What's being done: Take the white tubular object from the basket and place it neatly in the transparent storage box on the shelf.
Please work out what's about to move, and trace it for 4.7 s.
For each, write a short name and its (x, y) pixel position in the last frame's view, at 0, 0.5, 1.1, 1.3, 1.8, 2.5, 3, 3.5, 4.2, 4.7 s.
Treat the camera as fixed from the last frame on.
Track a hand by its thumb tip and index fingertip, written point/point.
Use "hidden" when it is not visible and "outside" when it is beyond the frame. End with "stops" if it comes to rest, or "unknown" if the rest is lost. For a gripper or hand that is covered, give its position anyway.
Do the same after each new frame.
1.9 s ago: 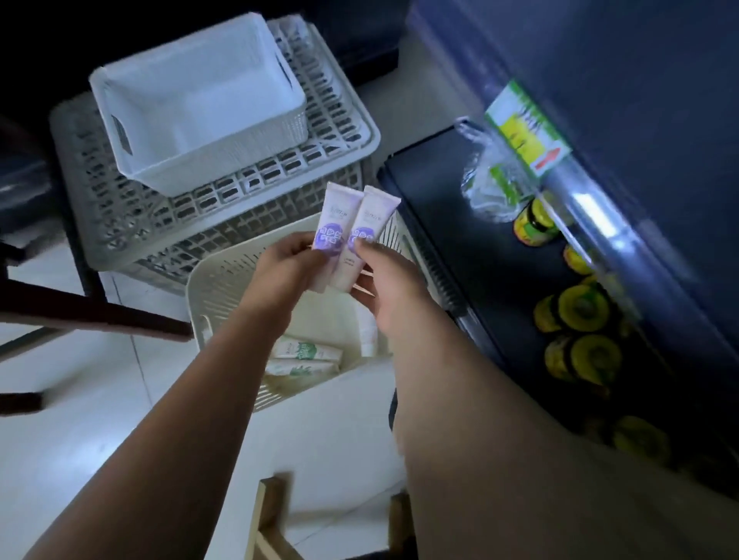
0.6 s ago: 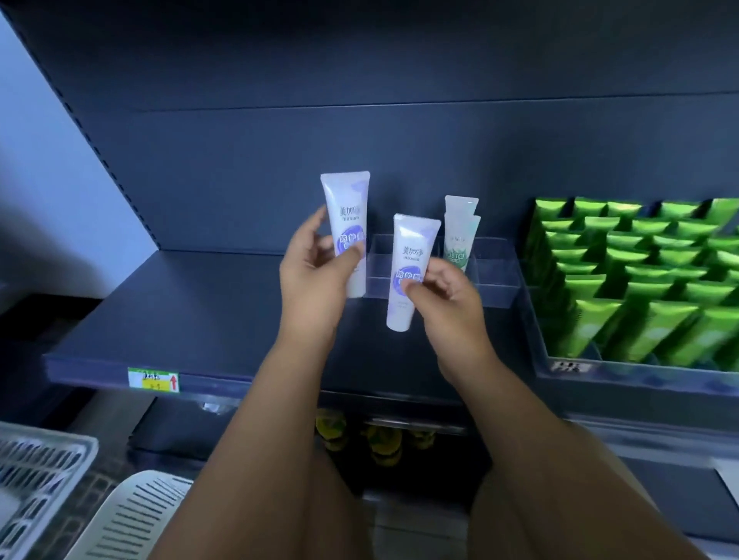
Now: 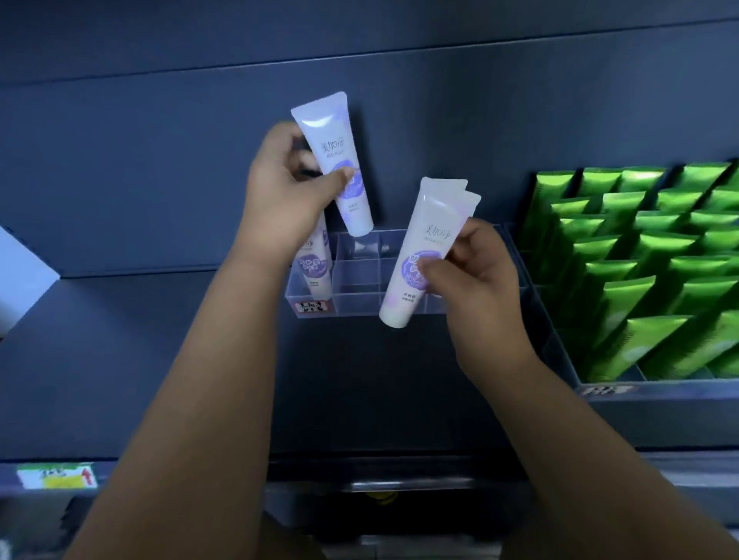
white tube with purple label: (339, 165) (357, 198) (361, 221) (362, 227) (363, 191) (354, 204) (354, 209) (354, 209) (354, 209) hidden
white tube with purple label: (424, 256) (425, 264) (416, 268) (414, 267) (370, 249) (359, 251) (361, 254) (356, 252) (352, 238) (352, 238)
left hand: (347, 176)/(328, 150) (358, 192)/(350, 176) (357, 198)/(365, 190) (352, 197)/(360, 194) (356, 201)/(367, 201) (311, 229)/(349, 223) (324, 222)/(347, 218) (324, 222)/(345, 204) (295, 224)/(276, 201) outside
right hand: (426, 268)/(431, 235) (427, 269)/(428, 237) (419, 265)/(421, 244) (425, 249)/(419, 241) (377, 233)/(375, 214) (365, 241)/(367, 227) (368, 246)/(367, 233) (371, 234)/(380, 195) (345, 237)/(355, 194) outside

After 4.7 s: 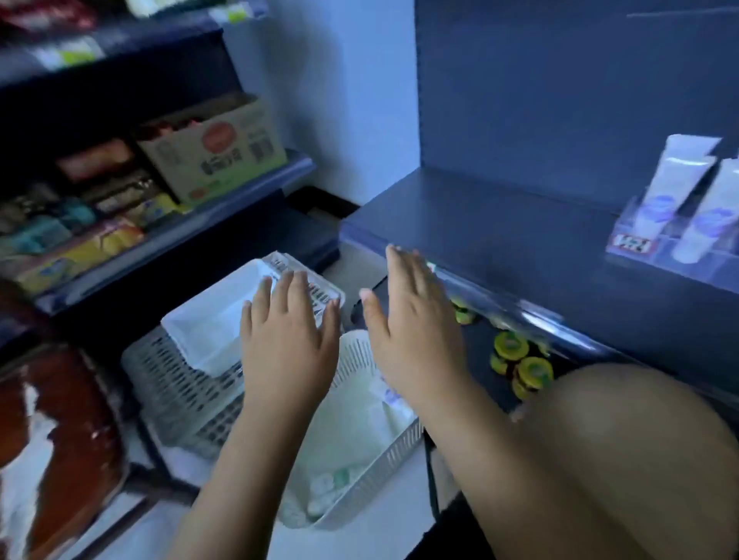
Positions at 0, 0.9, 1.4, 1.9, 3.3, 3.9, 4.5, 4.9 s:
white tube with green label: (331, 480) (331, 480) (315, 488) (306, 439) (575, 160) outside outside outside
white tube with green label: (327, 501) (327, 501) (317, 508) (328, 449) (734, 184) outside outside outside
left hand: (331, 301)/(297, 278) (320, 475)/(317, 468) (325, 491)/(326, 479) (304, 452)/(297, 448) (554, 149)/(547, 143) outside outside outside
right hand: (367, 289)/(394, 251) (349, 454)/(355, 456) (335, 499)/(345, 503) (335, 444)/(341, 443) outside outside outside outside

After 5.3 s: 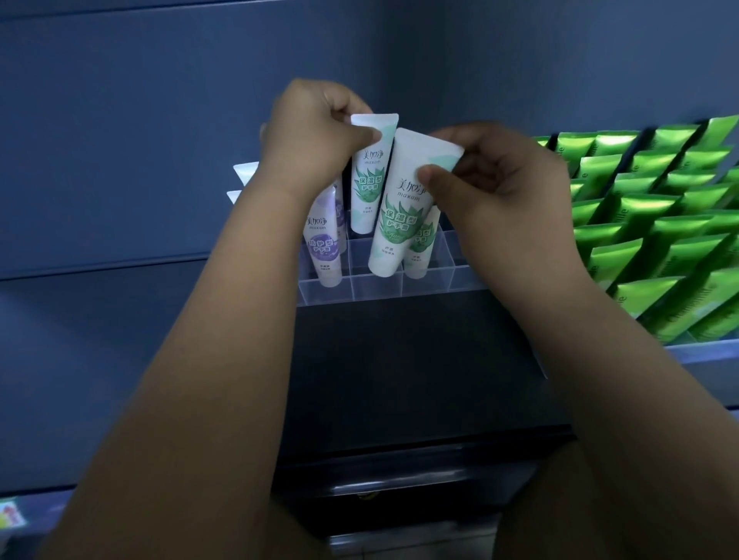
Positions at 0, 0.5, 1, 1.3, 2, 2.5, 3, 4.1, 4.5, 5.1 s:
white tube with green label: (369, 173) (362, 195) (361, 241) (369, 163) (368, 168) (368, 167) (371, 165) (363, 167) stops
white tube with green label: (406, 204) (390, 196) (376, 212) (370, 225) (374, 232) stops
left hand: (388, 133)/(381, 124) (376, 151)/(384, 148) (376, 148)/(368, 162) (348, 162)/(364, 157) (353, 156)/(365, 153) (345, 168)/(378, 157) (356, 165)/(372, 159) (115, 365)/(65, 305) outside outside
right hand: (434, 171)/(432, 148) (413, 165)/(412, 139) (388, 177)/(372, 154) (383, 195)/(368, 180) (393, 196)/(390, 183) (376, 184)/(370, 186) (389, 187)/(379, 180) (173, 316)/(186, 259) outside outside

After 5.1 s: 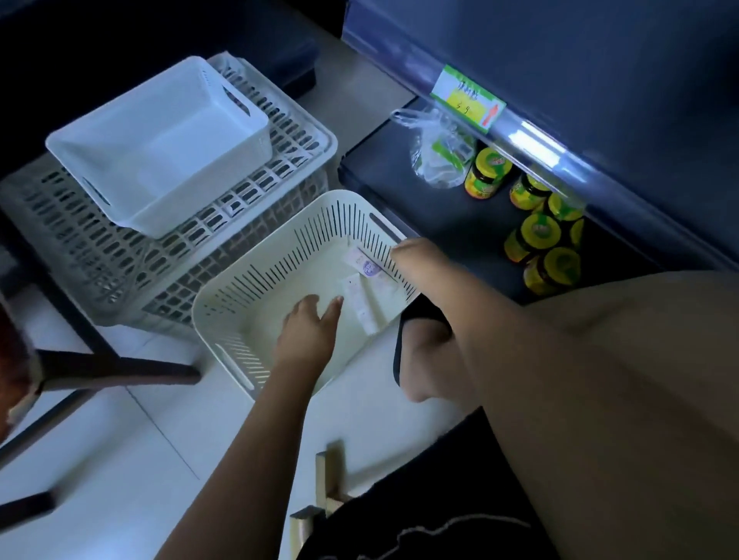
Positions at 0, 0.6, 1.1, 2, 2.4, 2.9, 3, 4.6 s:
white tube with green label: (361, 304) (339, 278) (316, 284) (531, 96) outside outside outside outside
white tube with purple label: (369, 268) (356, 254) (344, 273) (614, 66) outside outside hidden outside
left hand: (340, 299)/(317, 298) (353, 296)/(341, 291) (320, 298)/(317, 285) (527, 126)/(536, 99) outside outside outside outside
right hand: (404, 272)/(396, 267) (364, 271)/(370, 268) (339, 292)/(346, 283) (581, 91)/(584, 85) outside outside outside unknown

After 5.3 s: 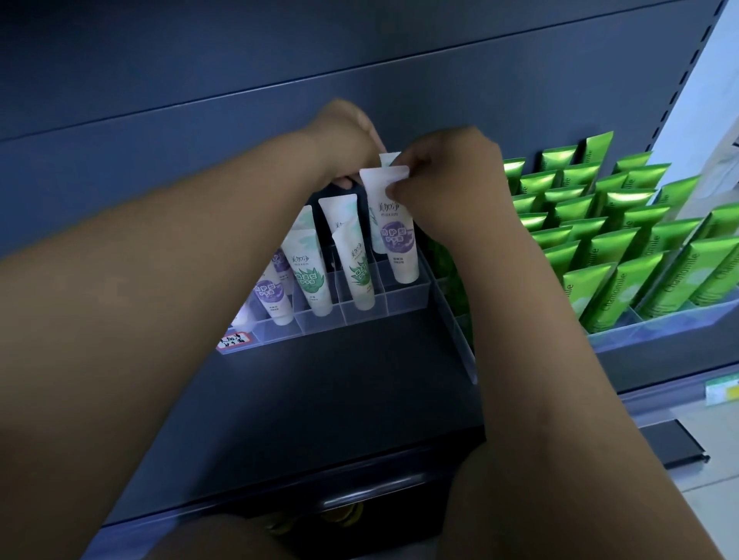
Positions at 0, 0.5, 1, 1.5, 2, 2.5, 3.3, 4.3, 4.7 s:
white tube with purple label: (282, 263) (282, 263) (282, 263) (282, 263) (282, 263) (282, 263) (282, 263) (282, 263) (251, 227)
white tube with purple label: (271, 289) (271, 289) (271, 289) (271, 289) (271, 289) (271, 289) (271, 289) (259, 281) (257, 282)
white tube with green label: (380, 219) (379, 215) (377, 211) (376, 207) (379, 202) (372, 203) stops
white tube with purple label: (394, 225) (394, 236) (388, 249) (391, 257) (393, 258) (402, 284) (304, 259) stops
right hand: (409, 181)/(398, 177) (406, 201)/(392, 198) (400, 208)/(375, 204) (400, 217)/(388, 214) (403, 218)/(392, 213) (391, 206)/(379, 192) (273, 288)/(276, 238) (273, 211)/(279, 217) (259, 215)/(261, 215)

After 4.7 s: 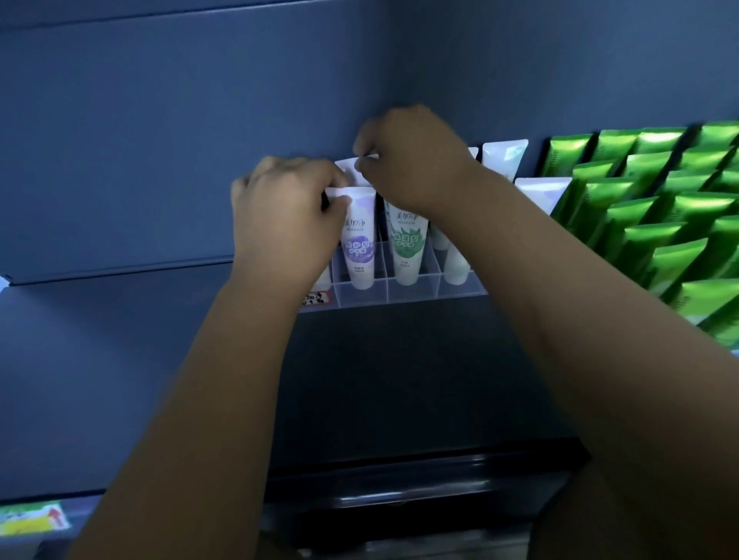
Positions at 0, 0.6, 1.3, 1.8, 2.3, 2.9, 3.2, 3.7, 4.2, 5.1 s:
white tube with purple label: (358, 237) (353, 238) (357, 236) (357, 236) (358, 235) (370, 267) (375, 282) stops
white tube with green label: (405, 164) (405, 164) (405, 164) (405, 164) (405, 164) (405, 164) (418, 172) (418, 172) (418, 171) hidden
white tube with green label: (406, 238) (406, 238) (406, 238) (406, 238) (406, 238) (411, 233) (412, 233) (412, 233) (413, 232) (427, 276)
white tube with green label: (456, 267) (456, 267) (456, 267) (456, 267) (456, 267) (456, 267) (456, 267) (456, 267) (456, 267) (477, 229)
left hand: (328, 193)/(342, 184) (327, 196)/(338, 190) (332, 198)/(352, 187) (325, 192)/(345, 187) (342, 166)/(349, 172) (409, 187)/(395, 176) (402, 188)/(401, 187) (403, 189)/(407, 185) (413, 187)/(413, 174) (463, 183)/(478, 175)
right hand: (369, 158)/(365, 159) (377, 158)/(359, 161) (379, 156)/(352, 160) (379, 155)/(353, 159) (363, 138)/(362, 148) (438, 129)/(439, 145) (425, 143)/(418, 158) (419, 150)/(412, 159) (417, 143)/(409, 153) (491, 139)/(471, 149)

